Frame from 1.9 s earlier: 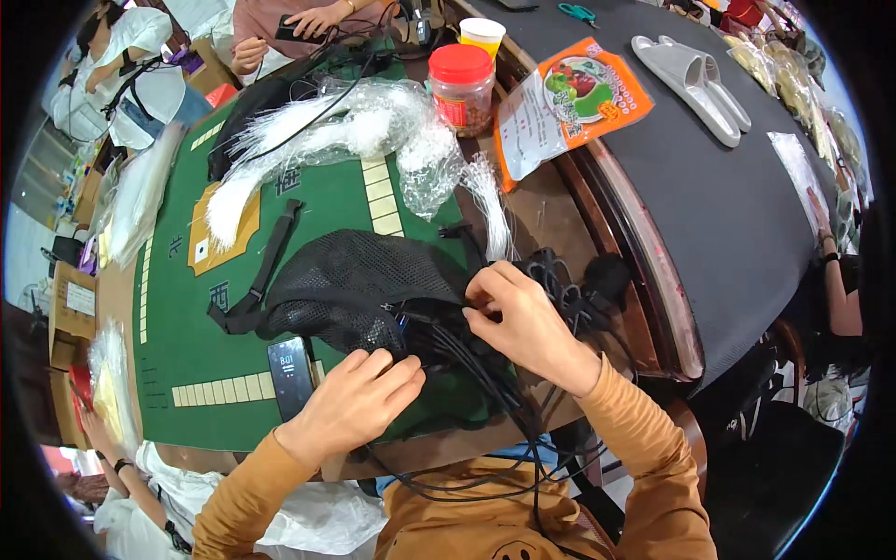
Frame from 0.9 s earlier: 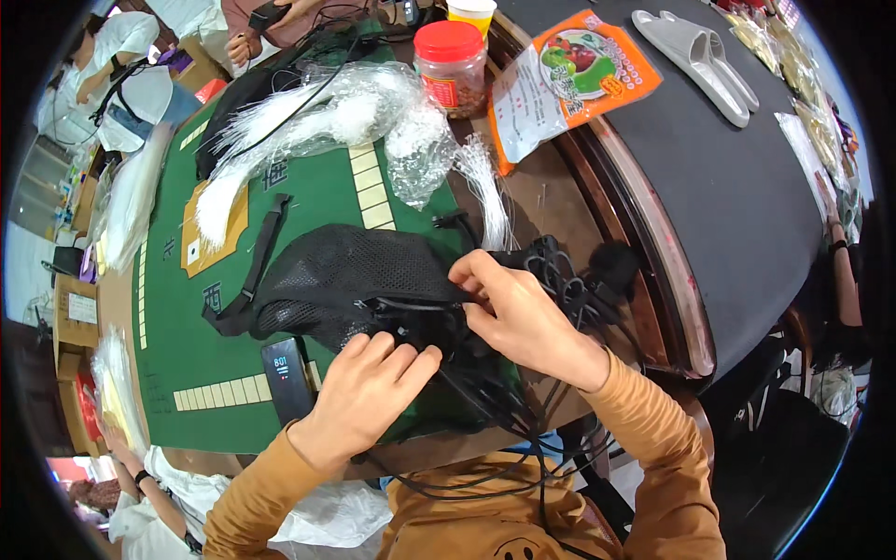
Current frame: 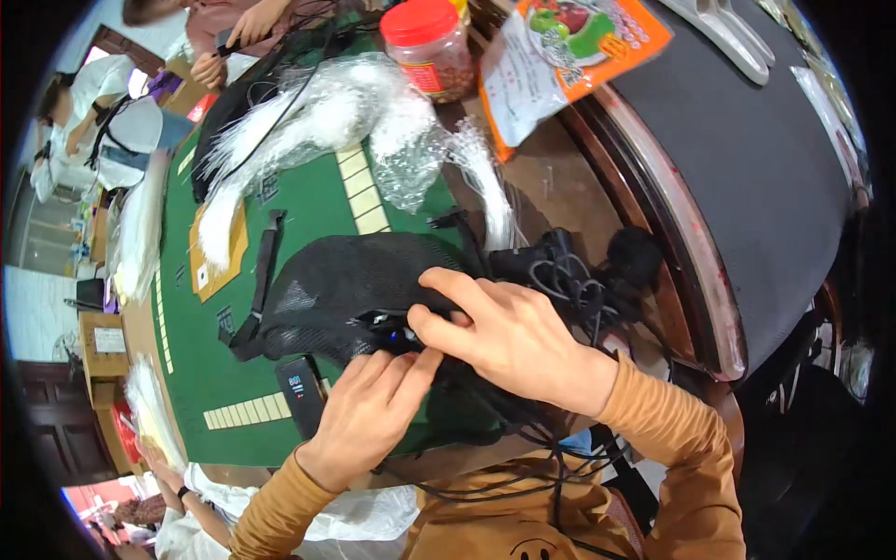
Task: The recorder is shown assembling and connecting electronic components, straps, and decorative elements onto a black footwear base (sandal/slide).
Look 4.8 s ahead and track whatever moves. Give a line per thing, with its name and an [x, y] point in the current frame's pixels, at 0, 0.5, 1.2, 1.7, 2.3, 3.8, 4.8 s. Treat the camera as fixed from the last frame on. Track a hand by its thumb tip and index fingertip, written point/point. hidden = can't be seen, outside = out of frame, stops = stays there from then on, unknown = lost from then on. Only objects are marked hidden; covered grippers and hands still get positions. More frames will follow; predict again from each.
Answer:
black mesh waist bag: [361, 291] [348, 308] [343, 313] [357, 312] [360, 330] [337, 297] [384, 304]
left hand: [413, 393]/[433, 355] [332, 328]/[329, 309] [318, 311]/[312, 306] [341, 325]/[312, 250] [353, 320]/[355, 283] [434, 360]/[445, 341] [389, 357]/[405, 332]
right hand: [459, 330]/[429, 315] [454, 330]/[426, 308] [408, 327]/[392, 305] [378, 314]/[378, 302] [374, 304]/[359, 296] [486, 364]/[479, 359] [546, 376]/[535, 365]

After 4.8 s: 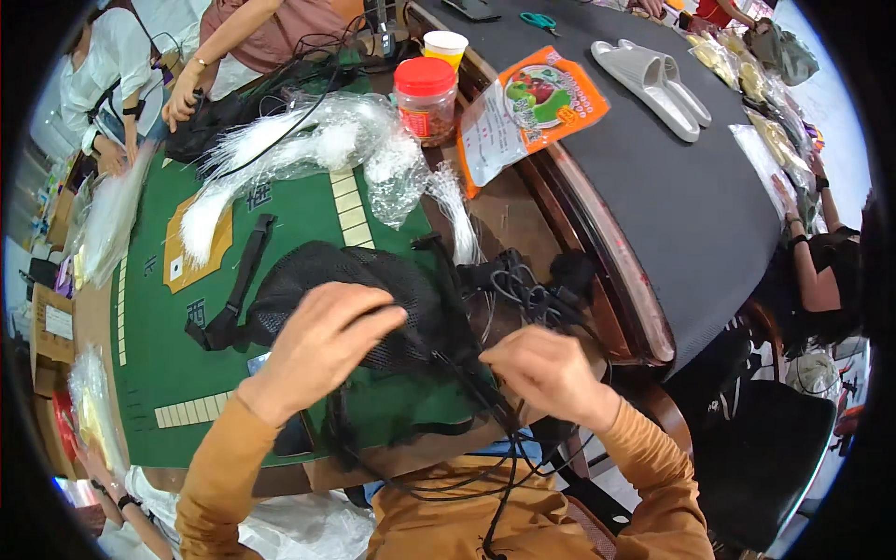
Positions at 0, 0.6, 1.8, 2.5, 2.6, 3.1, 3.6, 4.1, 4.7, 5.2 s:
black mesh waist bag: [371, 294] [372, 318] [302, 292] [262, 336] [271, 336] [280, 356] [281, 370] [280, 340] [333, 291] [404, 291]
black strapped devices with cables: [529, 287] [540, 294] [531, 294] [424, 368] stops
small bundle of white plastic tag fasteners: [455, 213] [455, 213] [455, 213] [455, 213] [455, 213] [459, 223] [552, 263] [572, 295] [558, 295] [555, 291]
green mahjong table mat: [266, 273] [266, 273] [266, 273] [266, 273] [266, 273] [266, 273] [266, 273] [266, 273] [260, 301] [251, 237]
left hand: [369, 344]/[388, 317] [327, 304]/[336, 292] [173, 263]/[182, 251] [122, 296]/[124, 271] [129, 298]/[131, 277] [144, 319]/[147, 303] [147, 331]/[151, 316] [154, 294]/[163, 277] [245, 273]/[254, 260] [330, 288]/[353, 265]
right hand: [503, 364]/[495, 352] [561, 309]/[574, 274] [564, 320]/[574, 280] [447, 438]/[430, 381] [477, 372]/[463, 331] [458, 258]/[455, 253] [498, 330]/[476, 304] [504, 338]/[469, 313] [497, 367]/[473, 344] [490, 361]/[470, 345]

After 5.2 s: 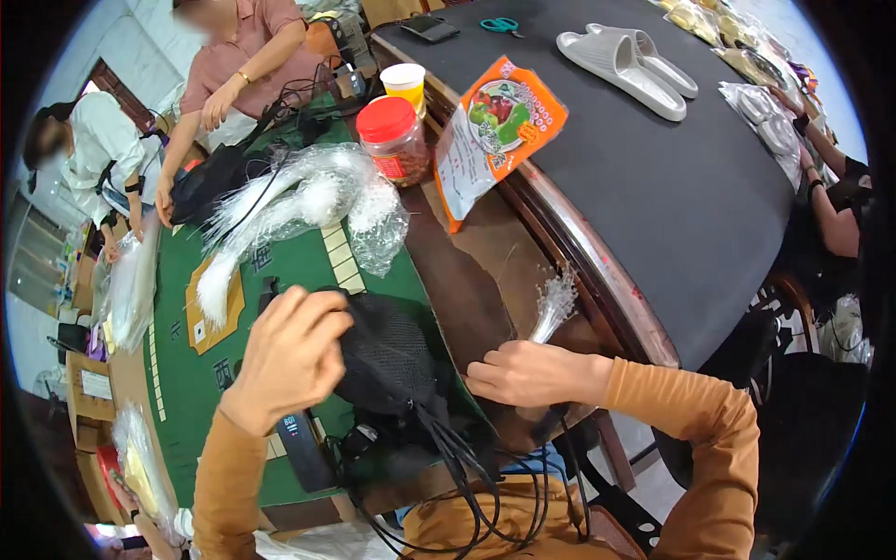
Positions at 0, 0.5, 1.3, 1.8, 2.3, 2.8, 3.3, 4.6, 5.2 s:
black mesh waist bag: [375, 353] [331, 346] stops
small bundle of white plastic tag fasteners: [550, 315] [553, 319] [467, 348] [511, 374] [468, 317] [448, 326] [461, 301] [424, 365] [469, 359]
green mahjong table mat: [259, 301] [264, 314] [264, 297] [281, 304] [274, 305] [267, 306] [279, 314] [274, 317] [279, 326]
left hand: [326, 346]/[342, 324] [442, 377]/[436, 369] [328, 391]/[334, 378] [314, 383]/[309, 369] [332, 379]/[335, 363] [334, 384]/[335, 362] [299, 378]/[296, 359] [290, 374]/[289, 356] [418, 382]/[423, 369]
right hand: [496, 389]/[475, 376] [489, 393]/[464, 375] [491, 354]/[484, 358] [461, 384]/[449, 398] [436, 313]/[427, 324] [457, 342]/[447, 344] [479, 312]/[468, 319] [408, 365]/[402, 365] [448, 347]/[446, 300]

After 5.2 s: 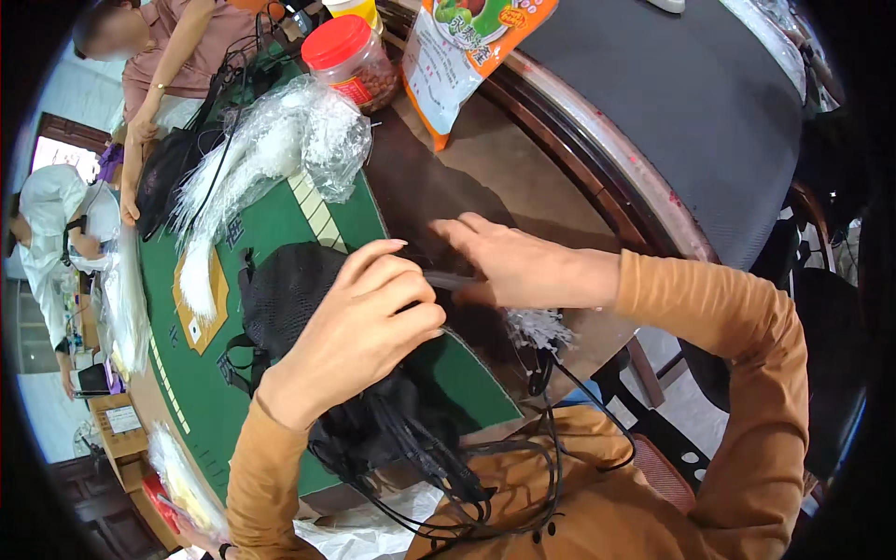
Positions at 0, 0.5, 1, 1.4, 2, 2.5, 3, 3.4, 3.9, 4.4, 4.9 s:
small bundle of white plastic tag fasteners: [483, 297] [524, 330] stops
green mahjong table mat: [259, 308] [272, 326] [285, 366] [285, 366] [285, 366] [285, 366] [285, 366] [286, 354] [284, 340] [286, 337] [289, 320]
left hand: [429, 338]/[432, 322] [476, 332]/[499, 311] [382, 385]/[401, 349] [379, 398]/[390, 374] [589, 353]/[584, 344] [585, 370]/[584, 354] [499, 348]/[512, 332] [502, 336]/[515, 319] [500, 346]/[517, 330] [492, 362]/[493, 348] [505, 342]/[507, 329]
right hand: [456, 286]/[444, 230] [592, 311]/[579, 305] [626, 347]/[623, 341] [622, 348]/[622, 347] [626, 308]/[618, 316] [659, 327]/[644, 316] [540, 395]/[579, 370] [559, 351]/[574, 345] [535, 374]/[553, 363] [560, 350]/[574, 348] [535, 272]/[536, 263]

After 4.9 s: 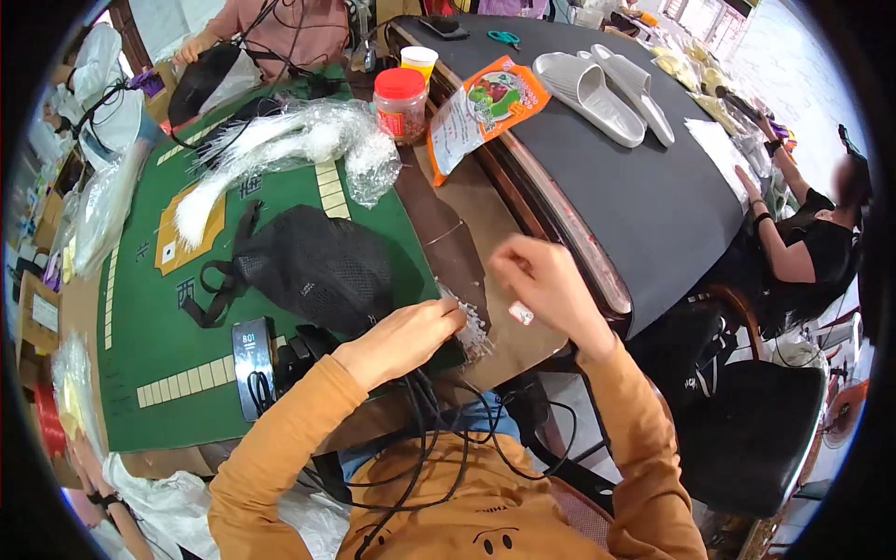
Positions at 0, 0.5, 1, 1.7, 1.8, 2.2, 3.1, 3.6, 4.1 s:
black mesh waist bag: [319, 266] [335, 266] [339, 268] [367, 261] [423, 249] [565, 250] [510, 258] [515, 249] [490, 206]
green mahjong table mat: [259, 280] [248, 260] stops
orange snack bag: [483, 112] [483, 112] [483, 112] [483, 112] [483, 112] [483, 112] [483, 112] [469, 77] [468, 75]
left hand: [448, 337]/[452, 327] [316, 290]/[333, 254] [285, 251]/[293, 240] [263, 194]/[282, 166] [311, 170]/[341, 137] [510, 191]/[539, 174] [501, 246]/[515, 234] [507, 233]/[511, 221] [477, 180]/[489, 170]
right hand: [489, 271]/[490, 269] [444, 271]/[439, 271] [464, 277]/[452, 267] [454, 375]/[415, 331] [512, 368]/[473, 328] [586, 345]/[566, 309] [581, 263]/[571, 231] [494, 91]/[482, 71] [483, 114]/[471, 94]

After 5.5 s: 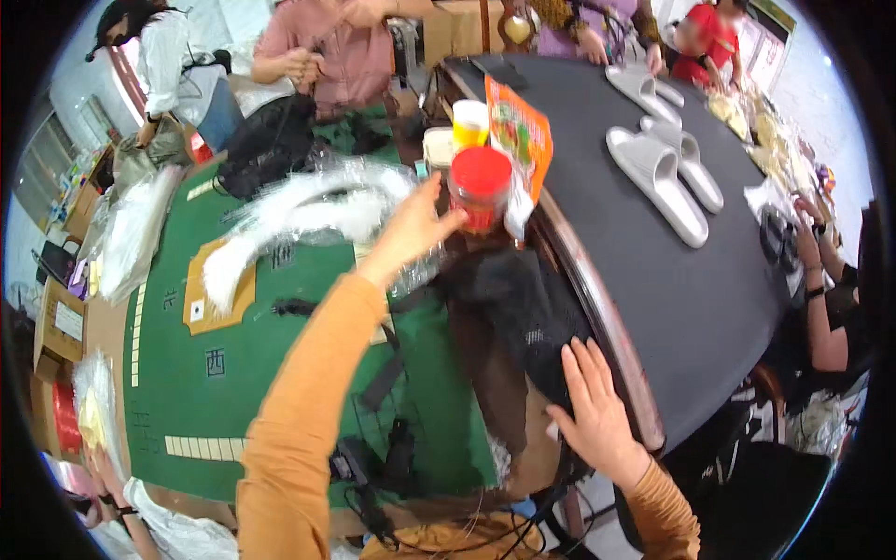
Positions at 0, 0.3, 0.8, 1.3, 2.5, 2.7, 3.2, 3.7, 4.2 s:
small bundle of white plastic tag fasteners: [500, 459] [500, 459] [500, 459] [500, 459] [473, 431] [501, 383] [502, 422] [501, 420] [476, 361]
left hand: [464, 218]/[441, 179] [393, 311]/[402, 281] [339, 469]/[349, 434] [391, 529]/[402, 504] [447, 462]/[448, 455] [450, 459]/[453, 455] [449, 462]/[447, 456] [439, 463]/[438, 457] [434, 466]/[433, 460]
right hand: [557, 414]/[567, 352] [576, 454]/[582, 412] [576, 430]/[571, 389] [549, 463]/[538, 444] [476, 459]/[467, 432] [520, 429]/[510, 401] [499, 437]/[498, 402] [506, 396]/[504, 373] [485, 354]/[486, 336]

